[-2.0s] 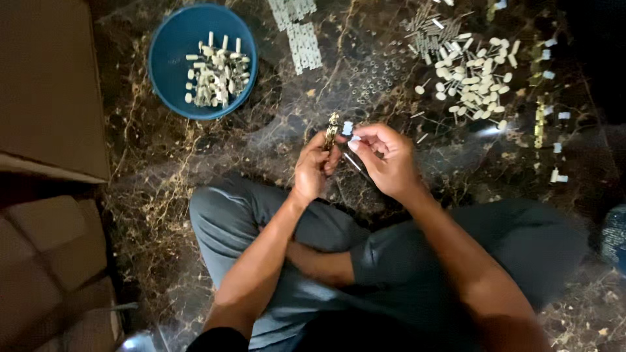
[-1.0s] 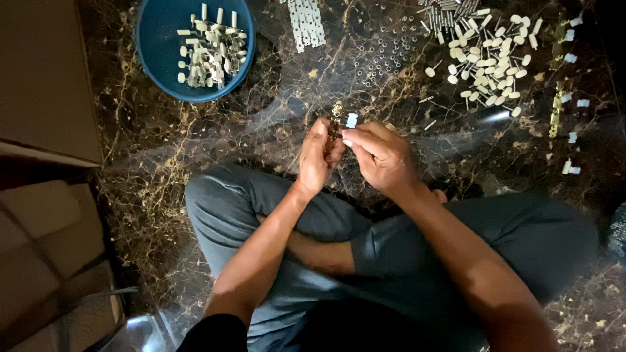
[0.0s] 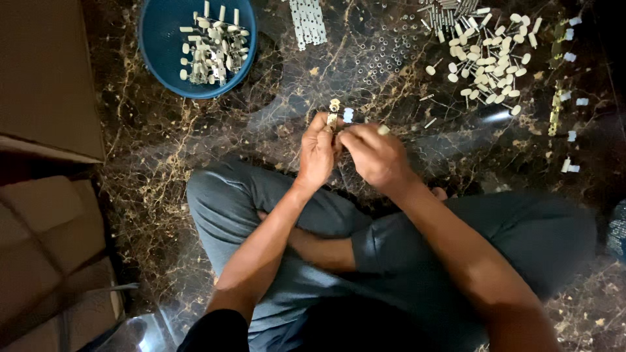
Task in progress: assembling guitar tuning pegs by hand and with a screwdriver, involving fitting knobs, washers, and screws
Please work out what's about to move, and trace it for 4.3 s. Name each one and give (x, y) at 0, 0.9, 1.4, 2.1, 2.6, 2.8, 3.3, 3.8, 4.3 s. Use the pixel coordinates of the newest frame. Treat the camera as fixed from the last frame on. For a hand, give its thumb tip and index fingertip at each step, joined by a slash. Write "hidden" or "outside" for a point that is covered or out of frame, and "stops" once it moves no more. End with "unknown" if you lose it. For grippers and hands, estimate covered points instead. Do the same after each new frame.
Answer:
gold tuner plate assembly: (333, 121) (332, 119) (335, 121) (331, 116) (327, 121) (327, 121) (338, 123) (353, 123) (352, 125)
pearly blue-white tuning knob: hidden (343, 130) (343, 129) (343, 128) (343, 132) (343, 134) (350, 136) (365, 127) (363, 132)
left hand: (330, 127)/(345, 126) (325, 125)/(340, 123) (331, 124)/(345, 126) (323, 123)/(338, 122) (321, 125)/(332, 124) (326, 128)/(335, 130) (335, 126)/(344, 128) (359, 134)/(360, 123) (353, 132)/(355, 132)
right hand: (344, 142)/(338, 135) (344, 137)/(345, 122) (348, 131)/(349, 136) (343, 134)/(349, 120) (345, 135)/(341, 133) (348, 131)/(346, 141) (359, 133)/(353, 147) (576, 83)/(574, 79) (620, 98)/(620, 96)

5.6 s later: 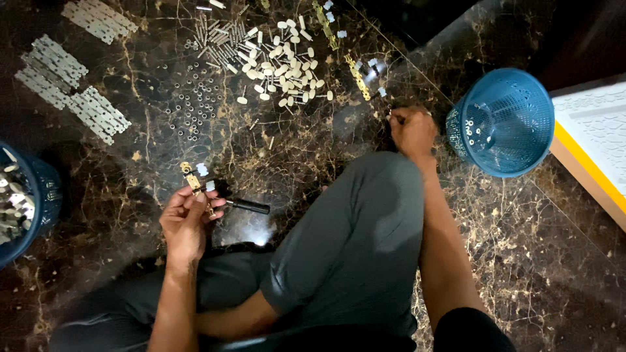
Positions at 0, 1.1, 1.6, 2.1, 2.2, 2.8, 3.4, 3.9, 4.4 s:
gold tuner plate assembly: (197, 187) (191, 182) (177, 192) (165, 200) (167, 200) (170, 201) (193, 193) (191, 197) (195, 198)
cream roller post: (396, 117) (336, 90) (205, 180) (182, 189) (180, 193) (177, 202) hidden hidden hidden
pearly blue-white tuning knob: (210, 186) (205, 186) (194, 194) (165, 210) (167, 210) (169, 210) (209, 197) stops
left hand: (201, 195)/(199, 188) (198, 197)/(189, 184) (181, 202)/(174, 194) (167, 215)/(169, 199) (170, 215)/(173, 198) (171, 216)/(176, 194) (196, 202)/(189, 184) (193, 203)/(190, 188) (194, 203)/(186, 189)
right hand: (393, 118)/(391, 114) (339, 89)/(331, 90) (206, 183)/(197, 177) (187, 193)/(179, 184) (186, 199)/(178, 184) (190, 205)/(182, 195) (198, 190)/(196, 179) (191, 190)/(186, 179) (196, 184)/(192, 174)

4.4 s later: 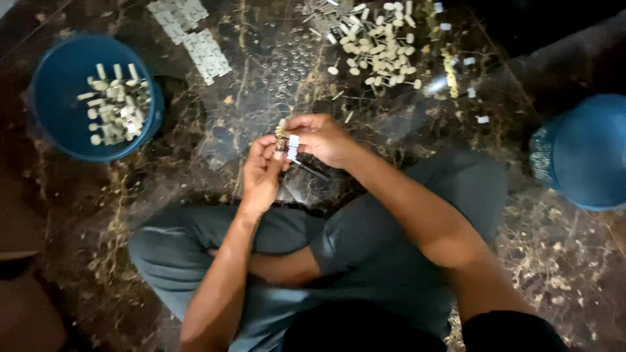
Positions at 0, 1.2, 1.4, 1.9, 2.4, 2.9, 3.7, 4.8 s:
gold tuner plate assembly: (280, 149) (267, 148) (265, 150) (264, 151) (278, 146) (280, 146) (272, 145) (275, 148)
pearly blue-white tuning knob: (292, 154) (270, 155) (268, 157) (269, 157) (289, 146) hidden hidden (283, 149)
left hand: (278, 153)/(274, 138) (271, 158)/(271, 139) (268, 159)/(272, 137) (270, 157)/(276, 133) (281, 151)/(285, 136) (283, 152)/(287, 141) stops
right hand: (286, 136)/(283, 126) (279, 140)/(277, 131) (278, 146)/(278, 133) (276, 145)/(276, 134) (288, 126)/(288, 135) (291, 141)/(290, 148) (281, 146)/(273, 138) (289, 150)/(277, 133)

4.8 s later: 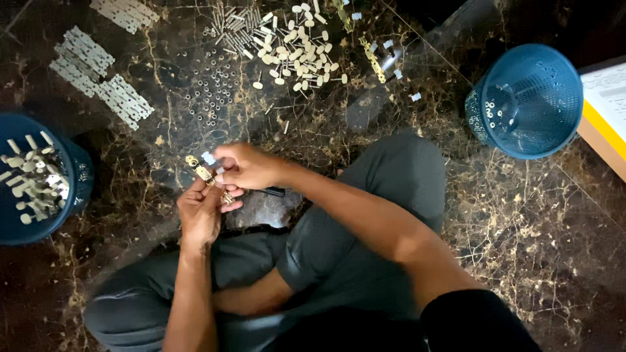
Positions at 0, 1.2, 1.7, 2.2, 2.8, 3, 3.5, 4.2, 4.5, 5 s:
gold tuner plate assembly: (209, 180) (224, 194) (225, 202) (249, 193) (267, 194) (274, 191) (259, 172) (271, 167) stops
cream roller post: hidden hidden hidden hidden hidden hidden (250, 173) (262, 166) (258, 170) (264, 169)
pearly blue-white tuning knob: (220, 177) (230, 187) (230, 194) (255, 186) (281, 191) (288, 187) hidden hidden hidden hidden
left hand: (220, 180)/(220, 172) (232, 198)/(233, 203) (233, 206)/(232, 209) (258, 197)/(257, 196) (281, 202)/(275, 196) (286, 201)/(280, 185) (261, 185)/(247, 168) (271, 180)/(256, 163) (268, 182)/(253, 167) (272, 182)/(259, 168)
right hand: (222, 179)/(206, 165) (428, 116)/(423, 109) (428, 122)/(426, 129) (390, 165)/(392, 151) (310, 177)/(312, 183) (288, 176)/(278, 174) (256, 181)/(252, 175) (262, 183)/(264, 168) (261, 179)/(260, 174) (264, 180)/(265, 173)

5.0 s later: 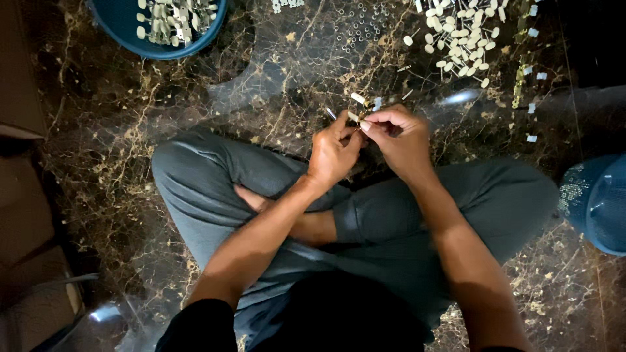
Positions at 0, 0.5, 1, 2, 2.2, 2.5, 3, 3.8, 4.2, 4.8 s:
gold tuner plate assembly: (360, 120) (360, 119) (360, 120) (306, 94) (306, 93) (307, 91) (334, 97) stops
black-handled screwdriver: (333, 114) (333, 114) (333, 114) (341, 128) (339, 113) (376, 82) (363, 100) (361, 100) (360, 104) (360, 113)
cream roller post: (353, 116) (353, 116) hidden hidden hidden hidden hidden hidden (328, 93) (325, 92)
pearly blue-white tuning knob: hidden hidden hidden (320, 88) (320, 88) (321, 87) (347, 96) (347, 97) (344, 96) (341, 95)
left hand: (354, 133)/(347, 113) (359, 132)/(356, 109) (363, 130)/(363, 114) (315, 100)/(317, 94) (314, 99)/(313, 91) (313, 97)/(311, 88) (338, 106)/(335, 97) (340, 108)/(335, 96) (331, 107)/(321, 91) (327, 110)/(318, 91)
right hand: (360, 126)/(366, 119) (362, 122)/(367, 117) (368, 123)/(364, 119) (335, 141)/(336, 115) (344, 126)/(340, 116) (379, 95)/(372, 74) (373, 111)/(360, 101) (368, 112)/(357, 103) (369, 117)/(357, 108) (359, 128)/(356, 110)

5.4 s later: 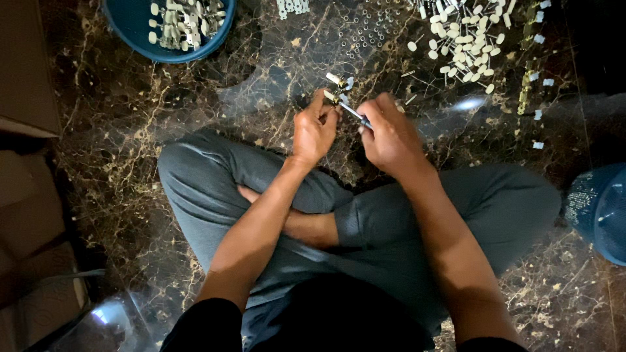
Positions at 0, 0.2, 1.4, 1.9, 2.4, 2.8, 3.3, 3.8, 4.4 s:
black-handled screwdriver: (363, 120) (360, 116) (360, 114) (359, 116) (361, 121) (362, 119) (359, 117) (348, 114) (345, 113)
right hand: (361, 127)/(360, 113) (365, 122)/(356, 113) (362, 119)/(363, 111) (359, 119)/(362, 112) (355, 128)/(363, 112) (356, 124)/(363, 109) (357, 126)/(362, 115) (353, 122)/(349, 109) (346, 128)/(348, 114)

